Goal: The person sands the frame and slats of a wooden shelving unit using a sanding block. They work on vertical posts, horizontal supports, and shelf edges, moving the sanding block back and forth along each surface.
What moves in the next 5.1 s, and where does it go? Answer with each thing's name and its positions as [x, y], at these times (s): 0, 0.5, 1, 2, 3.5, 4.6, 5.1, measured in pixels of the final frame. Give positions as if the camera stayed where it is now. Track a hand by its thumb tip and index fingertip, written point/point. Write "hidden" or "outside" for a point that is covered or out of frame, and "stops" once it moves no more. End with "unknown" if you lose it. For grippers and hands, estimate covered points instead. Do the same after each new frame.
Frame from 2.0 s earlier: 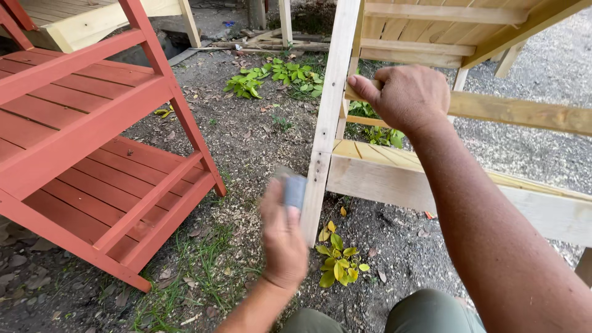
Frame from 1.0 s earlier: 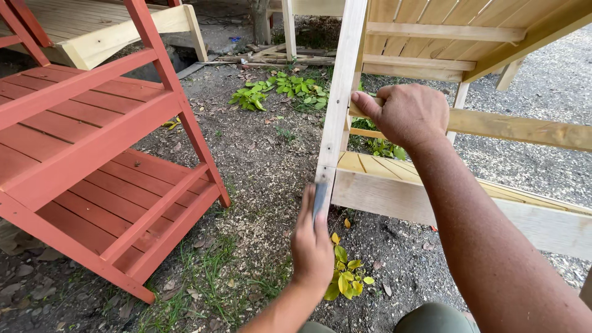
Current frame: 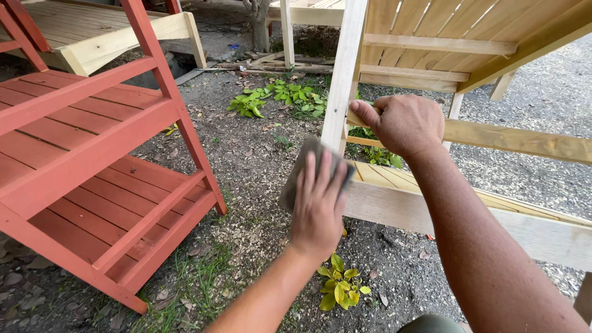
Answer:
gray sandpaper sheet: [314, 176] [362, 191] [367, 184] [476, 221] [484, 228] [322, 186] [313, 189]
unpainted wooden shelving unit: [458, 134] [470, 132] [477, 121] [455, 124] [453, 118] stops
left hand: [344, 190]/[343, 160] [383, 220]/[408, 192] [388, 206]/[413, 180] [543, 260]/[563, 242] [526, 277]/[573, 254] [362, 179]/[354, 149] [347, 179]/[338, 148]
right hand: [353, 106]/[375, 124] [387, 115]/[410, 136] [503, 117]/[511, 124] [498, 129]/[498, 130] [490, 113]/[494, 123] [497, 115]/[494, 123] [496, 116]/[496, 124]

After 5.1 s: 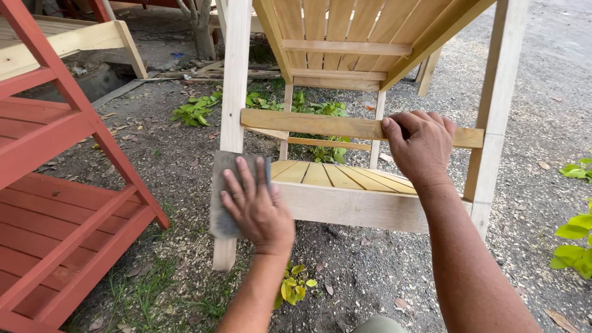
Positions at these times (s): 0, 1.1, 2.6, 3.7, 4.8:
gray sandpaper sheet: [239, 192] [345, 194] [320, 187] [279, 121] [264, 134]
left hand: [271, 181]/[259, 154] [367, 220]/[388, 199] [343, 196]/[365, 177] [314, 126]/[310, 110] [300, 127]/[296, 123]
right hand: [386, 119]/[390, 125] [386, 119]/[386, 119] [387, 119]/[389, 122] [403, 131]/[401, 117] [449, 143]/[456, 120]

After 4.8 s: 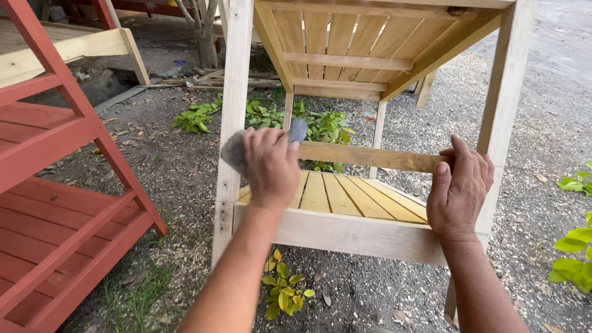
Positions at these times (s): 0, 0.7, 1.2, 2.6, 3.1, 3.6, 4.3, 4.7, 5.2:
gray sandpaper sheet: [262, 146] [344, 161] [293, 159] [426, 184] [429, 180] [430, 178] [370, 168] [356, 168] [265, 153]
unpainted wooden shelving unit: [359, 143] [360, 150] [356, 152] [346, 155] [348, 152] [349, 149] [347, 149] [347, 148] [352, 151]
left hand: [297, 140]/[293, 136] [383, 158]/[371, 167] [304, 144]/[290, 149] [435, 206]/[471, 198] [441, 205]/[475, 192] [448, 201]/[481, 186] [386, 182]/[418, 162] [390, 169]/[389, 146] [289, 151]/[285, 128]
right hand: [445, 160]/[453, 137] [440, 164]/[438, 176] [471, 169]/[490, 153] [508, 172]/[473, 183] [509, 171]/[471, 184] [510, 167]/[470, 182] [507, 166]/[466, 186] stops

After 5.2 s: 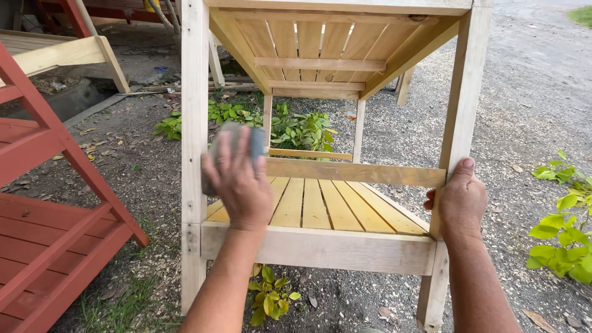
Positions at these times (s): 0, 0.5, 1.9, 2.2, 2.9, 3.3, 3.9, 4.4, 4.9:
gray sandpaper sheet: [236, 157] [265, 152] [245, 159] [297, 156] [214, 154] [277, 154] [223, 133] [386, 145] [264, 152]
unpainted wooden shelving unit: [326, 151] [330, 145] [329, 143] [330, 142] [333, 141] [332, 140] [330, 135] [330, 137] [328, 141]
left hand: [260, 154]/[255, 131] [291, 154]/[295, 133] [279, 158]/[277, 135] [320, 157]/[331, 138] [252, 152]/[247, 127] [300, 163]/[303, 141] [255, 132]/[247, 111] [400, 154]/[421, 141] [297, 151]/[306, 136]
right hand: [470, 158]/[438, 182] [471, 150]/[440, 175] [447, 145]/[444, 170] [443, 146]/[447, 169] [449, 144]/[447, 168] [449, 140]/[449, 165] [448, 137]/[448, 161] [467, 142]/[446, 163] [468, 152]/[443, 166]

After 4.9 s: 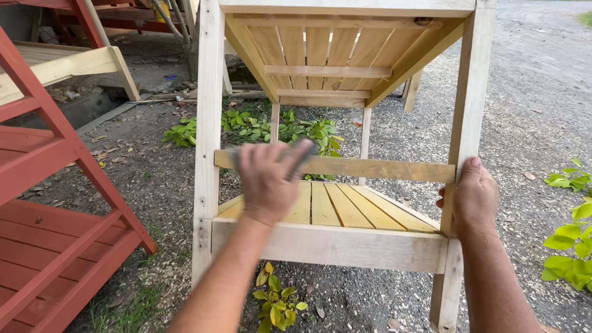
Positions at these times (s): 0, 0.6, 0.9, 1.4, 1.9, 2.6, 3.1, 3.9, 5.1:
gray sandpaper sheet: [273, 159] [279, 161] [421, 169] [269, 149] [429, 162] [344, 162] [291, 156] [417, 165] [447, 205]
left hand: [305, 158]/[313, 144] [311, 165]/[315, 152] [425, 175]/[442, 162] [269, 153]/[262, 156] [443, 162]/[427, 171] [359, 163]/[380, 146] [313, 178]/[331, 161] [441, 195]/[441, 149] [385, 137]/[362, 157]
right hand: [476, 158]/[451, 172] [480, 162]/[452, 179] [482, 161]/[451, 178] [479, 164]/[452, 183] [480, 162]/[452, 182] [478, 165]/[450, 182] [481, 163]/[451, 179] [450, 171]/[466, 148] [442, 224]/[445, 184]

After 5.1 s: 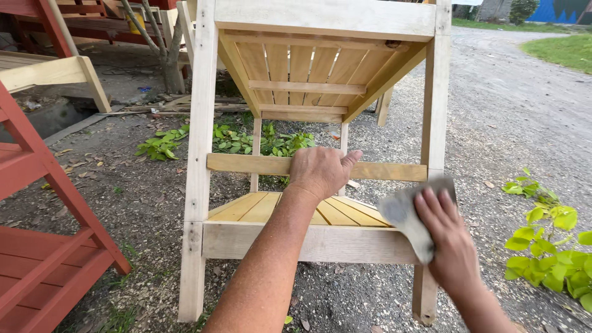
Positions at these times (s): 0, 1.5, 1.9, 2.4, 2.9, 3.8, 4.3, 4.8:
gray sandpaper sheet: [418, 215] [438, 231] [430, 225] [411, 200] [417, 212] [443, 207] [442, 203] [439, 234]
unpainted wooden shelving unit: [313, 153] [323, 155] [324, 153] [326, 154] [326, 156] [327, 155] [325, 149] [320, 142]
left hand: [362, 153]/[341, 170] [378, 157]/[352, 173] [377, 155]/[355, 167] [377, 156]/[356, 168] [375, 157]/[355, 167] [377, 155]/[357, 163] [374, 146]/[355, 156] [369, 137]/[351, 147]
right hand: [415, 232]/[416, 195] [440, 247]/[446, 215] [437, 245]/[435, 206] [412, 207]/[411, 202] [414, 216]/[422, 222] [426, 221]/[430, 227] [440, 218]/[420, 205] [433, 269]/[434, 238]

